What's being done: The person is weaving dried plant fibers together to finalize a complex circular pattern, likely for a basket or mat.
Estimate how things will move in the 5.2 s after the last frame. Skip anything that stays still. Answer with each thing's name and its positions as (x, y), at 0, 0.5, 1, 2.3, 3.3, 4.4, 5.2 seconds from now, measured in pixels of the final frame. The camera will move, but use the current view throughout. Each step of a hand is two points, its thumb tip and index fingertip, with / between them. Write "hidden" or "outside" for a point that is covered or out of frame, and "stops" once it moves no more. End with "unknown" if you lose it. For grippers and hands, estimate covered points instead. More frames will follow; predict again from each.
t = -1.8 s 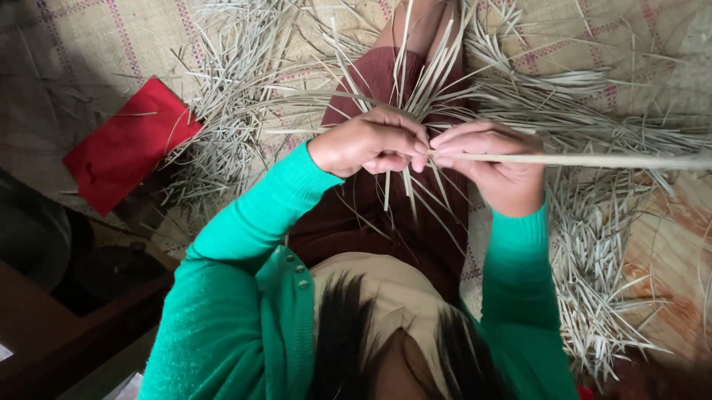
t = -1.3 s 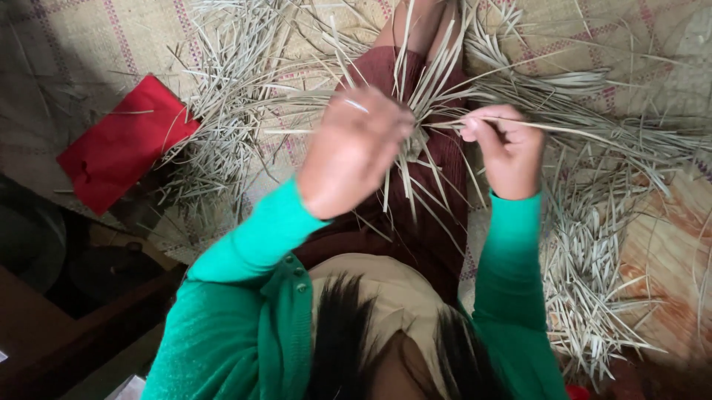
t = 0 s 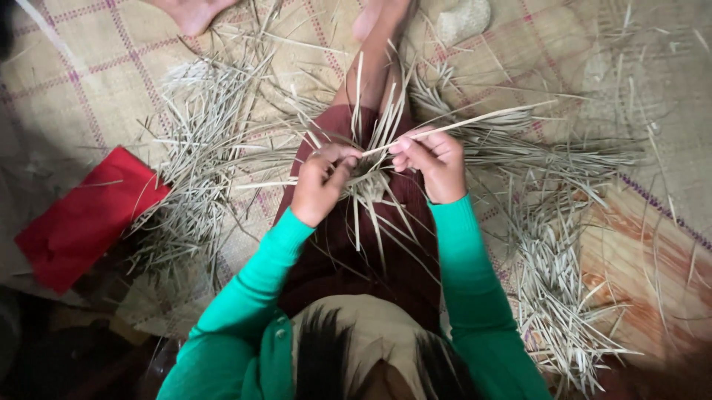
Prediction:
long pale dried fiber strip: (454, 126) (454, 129) (427, 143) (326, 158) hidden hidden hidden
left hand: (354, 161)/(363, 156) (346, 163)/(349, 164) (352, 173)/(355, 171) (285, 158)/(291, 151) (271, 211)/(295, 202) (334, 238)/(334, 238) (293, 226)/(313, 222)
right hand: (405, 141)/(404, 139) (414, 142)/(412, 139) (396, 156)/(396, 152) (562, 220)/(563, 218) (474, 215)/(474, 200) (608, 246)/(603, 241) (523, 217)/(531, 214)

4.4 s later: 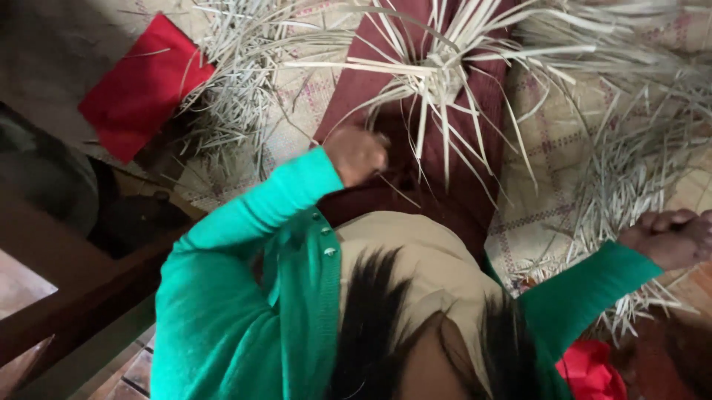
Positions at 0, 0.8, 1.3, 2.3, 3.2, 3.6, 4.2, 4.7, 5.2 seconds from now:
long pale dried fiber strip: hidden (639, 130) (564, 84) (469, 171) (464, 149) (460, 116) (495, 143) (523, 141) (517, 152)
left hand: (378, 165)/(377, 164) (333, 147)/(357, 145) (455, 186)/(495, 188) (455, 177)/(453, 178) (458, 147)/(451, 151) (361, 71)/(364, 68) (452, 142)/(458, 153) (414, 144)/(417, 153) (509, 165)/(521, 141)
right hand: outside/(711, 215) (618, 171)/(630, 169) (559, 153)/(557, 151) (482, 161)/(474, 166) (474, 151)/(465, 145) (564, 180)/(558, 172) (548, 114)/(543, 109) (685, 153)/(685, 142) (508, 156)/(509, 148)

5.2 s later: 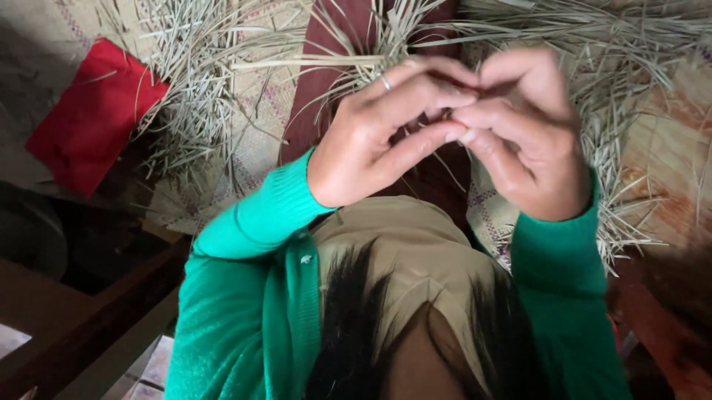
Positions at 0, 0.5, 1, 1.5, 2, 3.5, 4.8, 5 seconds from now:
small woven fiber basket with radiating loose strands: (389, 58) (389, 58) (389, 58) (389, 58) (389, 58) (389, 58) (390, 105) (391, 105)
long pale dried fiber strip: (467, 117) (416, 97) (369, 79) (265, 134) (436, 121) (443, 58) (479, 25) (464, 35)
left hand: (459, 132)/(467, 105) (419, 126)/(439, 101) (397, 116)/(408, 128) (387, 164)/(401, 149) (430, 137)/(440, 106) (429, 64)/(439, 50) (379, 100)/(377, 97) (378, 104)/(375, 99)
right hand: (461, 123)/(460, 114) (458, 119)/(453, 106) (450, 135)/(451, 137) (609, 89)/(606, 80) (455, 127)/(448, 123) (461, 60)/(466, 45) (400, 74)/(399, 67) (398, 74)/(394, 70)

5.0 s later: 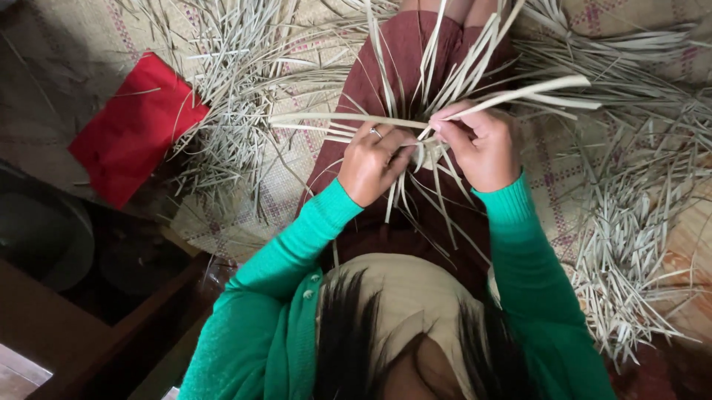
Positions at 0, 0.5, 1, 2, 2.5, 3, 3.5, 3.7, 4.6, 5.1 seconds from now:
long pale dried fiber strip: (506, 97) (515, 152) (486, 207) (450, 220) (449, 219) (445, 230) (466, 218) hidden hidden hidden
left hand: (414, 147)/(413, 142) (403, 155)/(412, 160) (402, 155)/(411, 156) (404, 156)/(413, 143) (407, 156)/(414, 138) (407, 156)/(415, 140) (406, 151)/(411, 141) (408, 148)/(411, 147) (415, 154)/(410, 145) (405, 137)/(407, 138)
right hand: (438, 124)/(434, 120) (432, 153)/(428, 152) (426, 148)/(423, 152) (414, 155)/(416, 160) (413, 159)/(414, 165) (407, 154)/(411, 163) (415, 155)/(413, 154) (418, 149)/(416, 145) (428, 135)/(431, 135) (437, 133)/(434, 128)

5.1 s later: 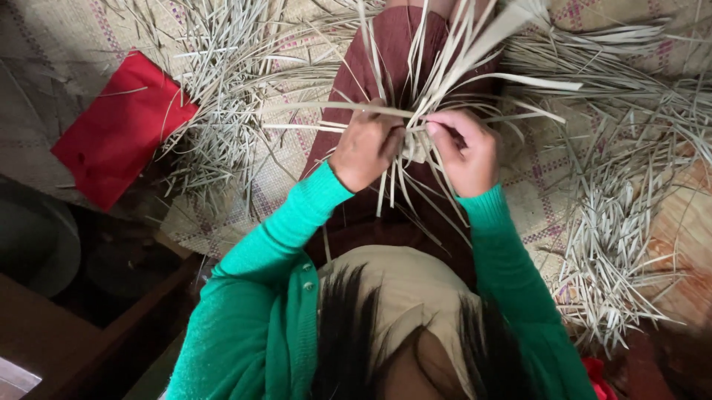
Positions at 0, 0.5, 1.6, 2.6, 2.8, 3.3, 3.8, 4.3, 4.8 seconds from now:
small woven fiber basket with radiating loose strands: (414, 140) (417, 141) (417, 142) (428, 150) (427, 148) (418, 142) (423, 139) (421, 141) (413, 142)
left hand: (400, 132)/(402, 134) (415, 150)/(411, 150) (411, 141)/(410, 139) (419, 152)/(420, 151) (416, 149)/(417, 153) (413, 143)/(410, 136) (424, 144)/(415, 147) (425, 148)/(428, 147) (413, 146)/(413, 140)
right hand: (431, 127)/(428, 122) (416, 145)/(425, 144) (420, 155)/(423, 144) (442, 127)/(445, 102) (429, 136)/(433, 126) (436, 155)/(430, 148) (433, 159)/(425, 145) (429, 150)/(437, 138) (421, 157)/(421, 151)

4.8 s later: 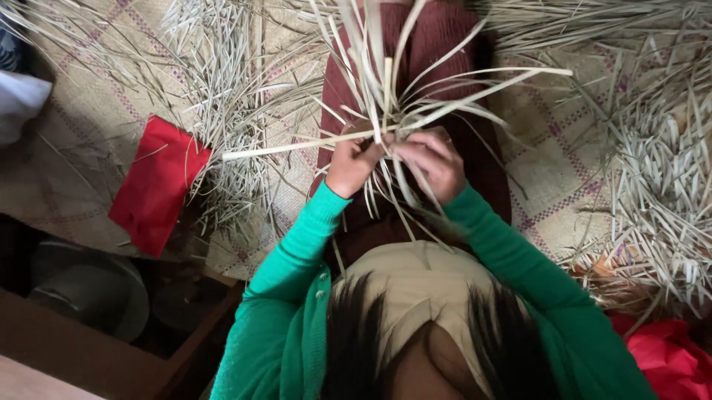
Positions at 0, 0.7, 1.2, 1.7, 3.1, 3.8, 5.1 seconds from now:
small woven fiber basket with radiating loose strands: (387, 138) (388, 139) (393, 142) (395, 141) (394, 142) (402, 135) (390, 138)
left hand: (390, 141)/(388, 135) (394, 139)/(388, 132) (405, 149)/(399, 144) (412, 150)/(402, 143) (400, 140)/(395, 135) (408, 130)/(399, 133) (235, 160)/(270, 139)
right hand: (397, 151)/(395, 145) (407, 141)/(395, 139) (421, 145)/(401, 148) (403, 158)/(411, 148) (407, 154)/(403, 151) (394, 151)/(414, 132) (385, 159)/(383, 120)

